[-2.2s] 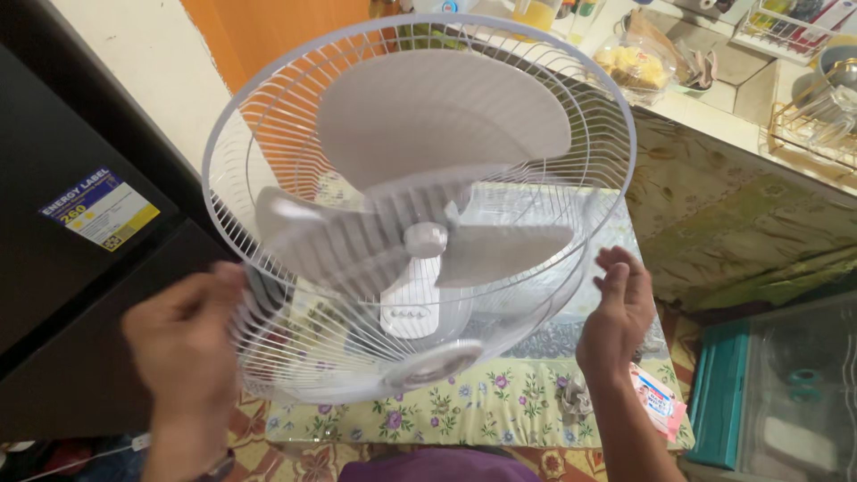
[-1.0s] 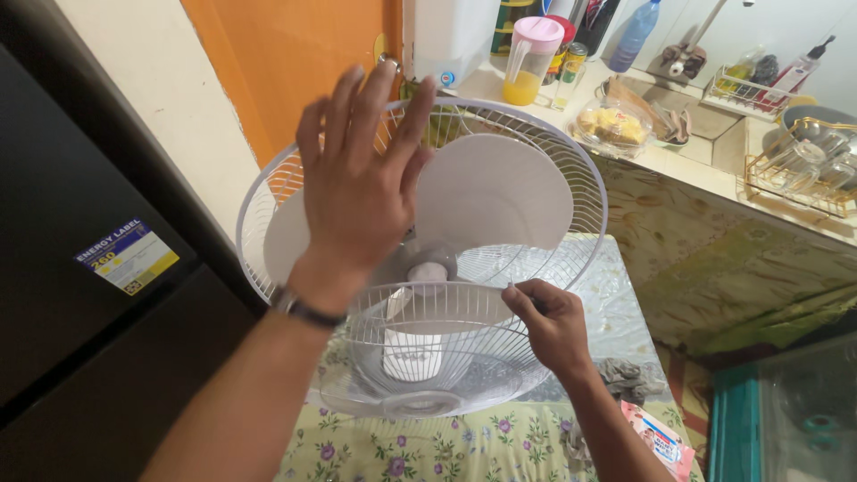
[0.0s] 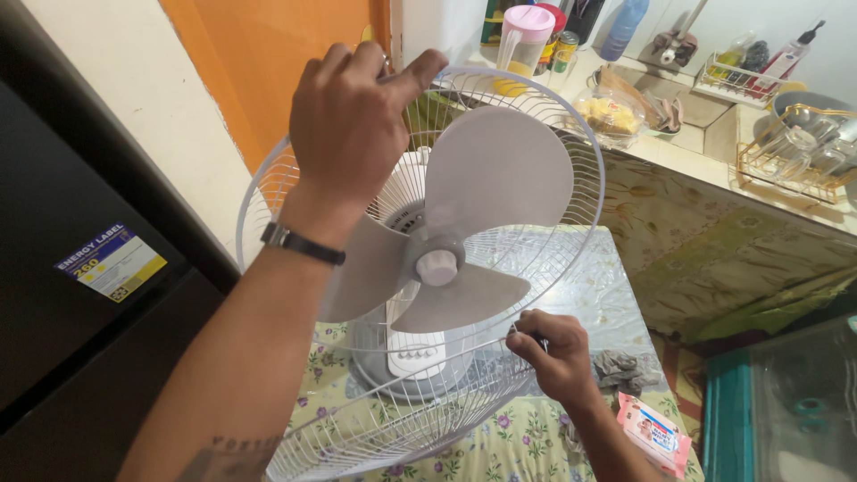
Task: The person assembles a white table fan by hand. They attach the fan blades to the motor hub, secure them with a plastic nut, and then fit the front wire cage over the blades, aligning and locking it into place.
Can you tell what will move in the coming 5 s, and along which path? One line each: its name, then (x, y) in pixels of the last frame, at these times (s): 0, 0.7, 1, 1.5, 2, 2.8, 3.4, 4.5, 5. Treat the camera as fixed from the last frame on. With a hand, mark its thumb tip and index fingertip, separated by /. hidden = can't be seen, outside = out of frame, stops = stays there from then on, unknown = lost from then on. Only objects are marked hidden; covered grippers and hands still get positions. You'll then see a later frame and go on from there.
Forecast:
white wire front fan cage: (402, 408) (433, 377) (440, 376) (521, 403) (507, 400) (423, 348) (416, 344) (410, 363) (428, 383)
left hand: (390, 83)/(438, 51) (296, 308)/(293, 294) (271, 334)/(298, 359) (400, 399)/(412, 348) (410, 386)/(412, 345) (254, 355)/(277, 357) (228, 342)/(250, 350) (279, 368)/(291, 369) (281, 369)/(287, 365)
right hand: (510, 338)/(519, 343) (563, 316)/(560, 331) (585, 325)/(582, 342) (669, 346)/(648, 344) (664, 338)/(638, 331) (575, 307)/(561, 303) (588, 298)/(571, 289) (494, 330)/(542, 274) (502, 311)/(504, 314)

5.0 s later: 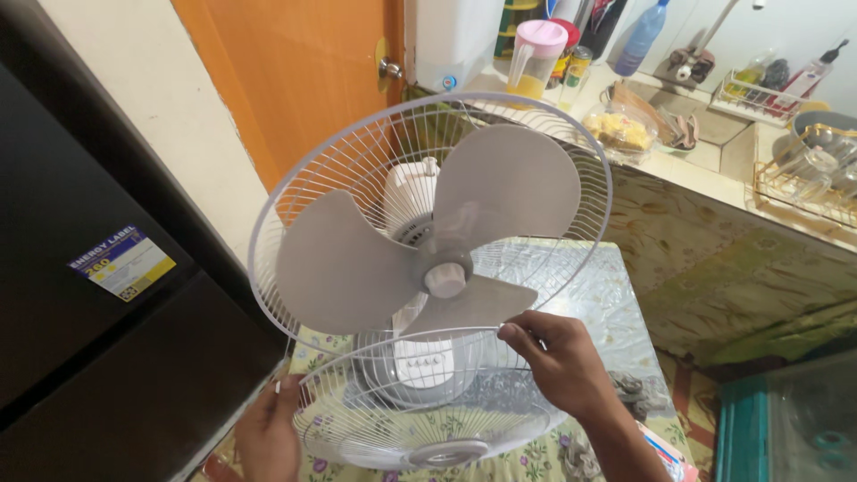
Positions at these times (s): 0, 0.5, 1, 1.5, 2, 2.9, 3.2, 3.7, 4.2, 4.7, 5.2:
white wire front fan cage: (431, 400) (421, 394) (415, 388) (413, 393) (416, 402) (486, 389) (490, 387) (490, 374) (488, 373) (486, 379) (449, 387)
crumpled light gray wipe: (580, 459) (580, 459) (580, 459) (580, 459) (580, 459) (580, 459) (569, 464) (522, 318) (518, 311) (468, 346) (522, 332)
left hand: (286, 380)/(292, 375) (301, 390)/(300, 376) (263, 393)/(268, 390) (255, 388)/(271, 398) (259, 389)/(256, 392) (409, 349)/(395, 350) (410, 339)/(393, 342) (452, 330)/(437, 330) (475, 328)/(458, 316) (464, 321)/(458, 328) (431, 342)/(420, 344)
right hand: (508, 330)/(510, 333) (502, 319)/(502, 316) (559, 326)/(553, 323) (570, 345)/(537, 356) (577, 355)/(549, 365) (597, 396)/(603, 386) (565, 439)/(559, 426) (520, 331)/(506, 329) (530, 330)/(519, 312) (501, 351)/(484, 353) (536, 330)/(531, 322)

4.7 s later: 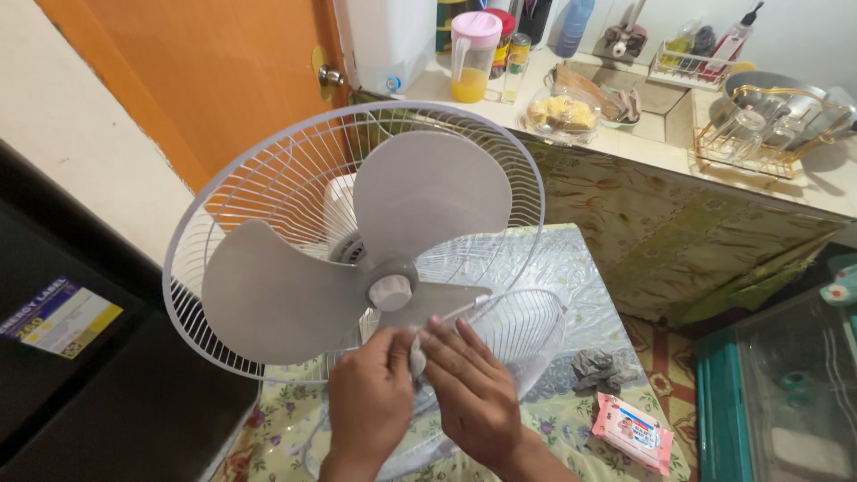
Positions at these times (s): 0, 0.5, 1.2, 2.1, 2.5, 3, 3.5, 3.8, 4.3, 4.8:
white wire front fan cage: (442, 386) (407, 398) (395, 412) (388, 406) (385, 409) (378, 411) (377, 404) (378, 404) stops
crumpled light gray wipe: (420, 355) (478, 332) (411, 246) (415, 269) (412, 274) (404, 291) (408, 271) (434, 253) (387, 280) (426, 242)
left hand: (413, 331)/(410, 337) (384, 356)/(375, 359) (401, 364)/(370, 286) (413, 357)/(385, 276) (415, 358)/(383, 277) (415, 353)/(383, 280) (416, 351)/(379, 279) (415, 348)/(379, 283) (419, 354)/(384, 317) (414, 349)/(379, 288)
right hand: (454, 355)/(437, 360) (490, 328)/(484, 321) (421, 279)/(414, 265) (423, 289)/(414, 278) (421, 295)/(410, 286) (410, 297)/(397, 288) (425, 289)/(414, 281) (432, 277)/(426, 271) (401, 302)/(376, 288) (441, 278)/(419, 256)

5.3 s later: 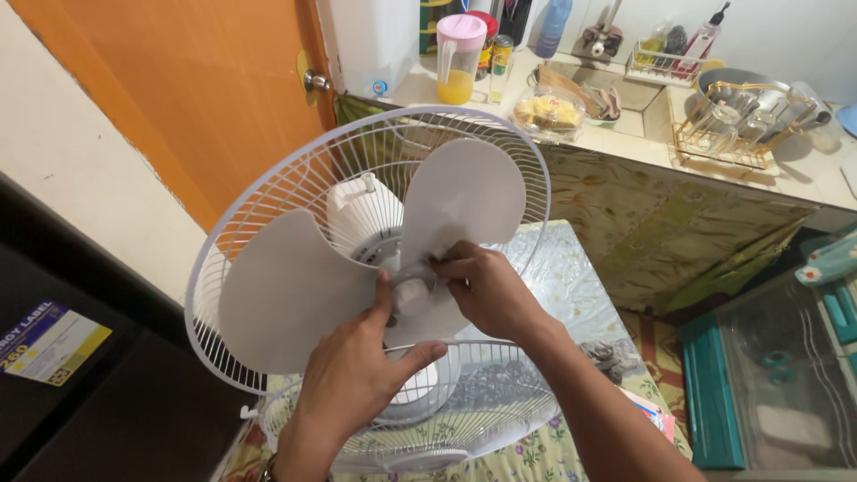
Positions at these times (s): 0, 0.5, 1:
left hand: (442, 348)/(378, 269) (441, 347)/(373, 280) (447, 348)/(387, 315)
right hand: (450, 286)/(433, 276) (447, 282)/(437, 277) (434, 292)/(424, 279)

